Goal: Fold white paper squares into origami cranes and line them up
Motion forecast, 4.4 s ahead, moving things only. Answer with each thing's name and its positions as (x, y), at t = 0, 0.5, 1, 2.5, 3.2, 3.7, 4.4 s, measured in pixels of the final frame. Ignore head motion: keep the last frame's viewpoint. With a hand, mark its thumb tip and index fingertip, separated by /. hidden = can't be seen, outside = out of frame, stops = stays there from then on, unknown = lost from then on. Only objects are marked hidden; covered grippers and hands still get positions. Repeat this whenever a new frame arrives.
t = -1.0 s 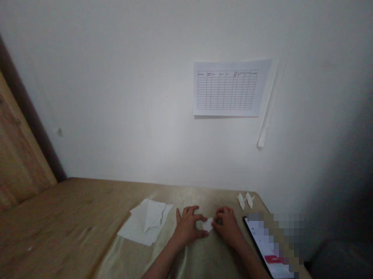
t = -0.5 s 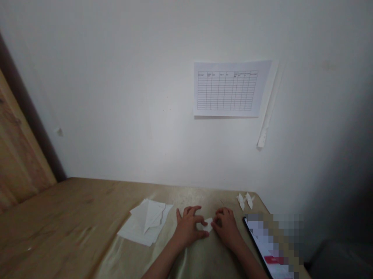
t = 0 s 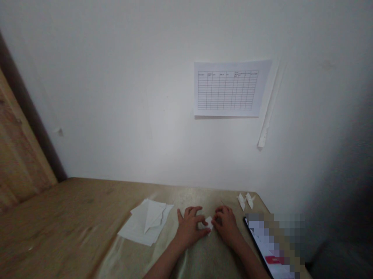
left hand: (209, 234)/(207, 227) (210, 238)/(208, 225) (211, 238)/(211, 224) (211, 237)/(212, 220) (210, 233)/(210, 224) unknown
right hand: (214, 221)/(213, 221) (214, 221)/(213, 221) (215, 221)/(213, 221) (217, 221)/(214, 220) (216, 221)/(214, 219) (214, 229)/(213, 219) (216, 230)/(214, 220)

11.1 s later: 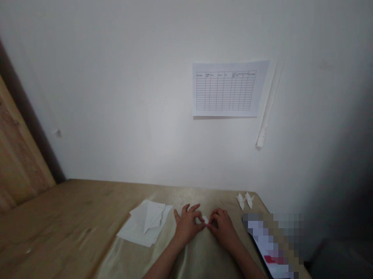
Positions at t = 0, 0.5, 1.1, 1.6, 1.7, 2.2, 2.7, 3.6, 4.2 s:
left hand: (204, 226)/(203, 224) (199, 225)/(202, 222) (199, 228)/(203, 223) (200, 223)/(203, 221) (199, 222)/(202, 220) (201, 226)/(200, 220) (206, 238)/(201, 220) (200, 223)/(201, 220) (206, 238)/(202, 215)
right hand: (210, 224)/(209, 224) (214, 227)/(209, 224) (220, 231)/(209, 222) (213, 233)/(208, 221) (212, 234)/(207, 217) (214, 230)/(207, 221) stops

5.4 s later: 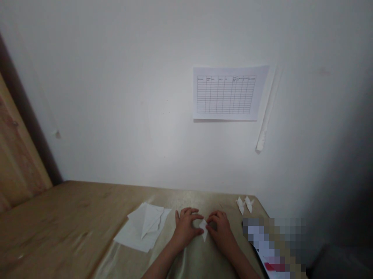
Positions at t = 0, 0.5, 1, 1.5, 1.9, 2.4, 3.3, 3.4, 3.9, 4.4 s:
left hand: (202, 232)/(203, 220) (200, 228)/(202, 223) (201, 227)/(202, 225) (203, 233)/(203, 229) (203, 233)/(203, 230) (204, 234)/(205, 230) (203, 233)/(203, 229) (203, 233)/(203, 229) (203, 233)/(202, 228) (204, 233)/(205, 229)

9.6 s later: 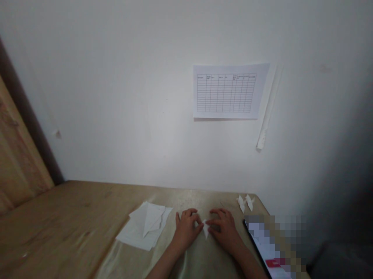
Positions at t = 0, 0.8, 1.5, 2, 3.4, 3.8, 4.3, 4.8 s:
left hand: (202, 226)/(201, 225) (200, 232)/(204, 223) (201, 235)/(205, 228) (204, 239)/(205, 230) (201, 237)/(204, 227) (201, 235)/(204, 225) (201, 229)/(204, 227) (202, 224)/(203, 226)
right hand: (211, 229)/(206, 224) (211, 229)/(207, 225) (214, 231)/(206, 230) (210, 236)/(207, 233) (211, 233)/(207, 231) stops

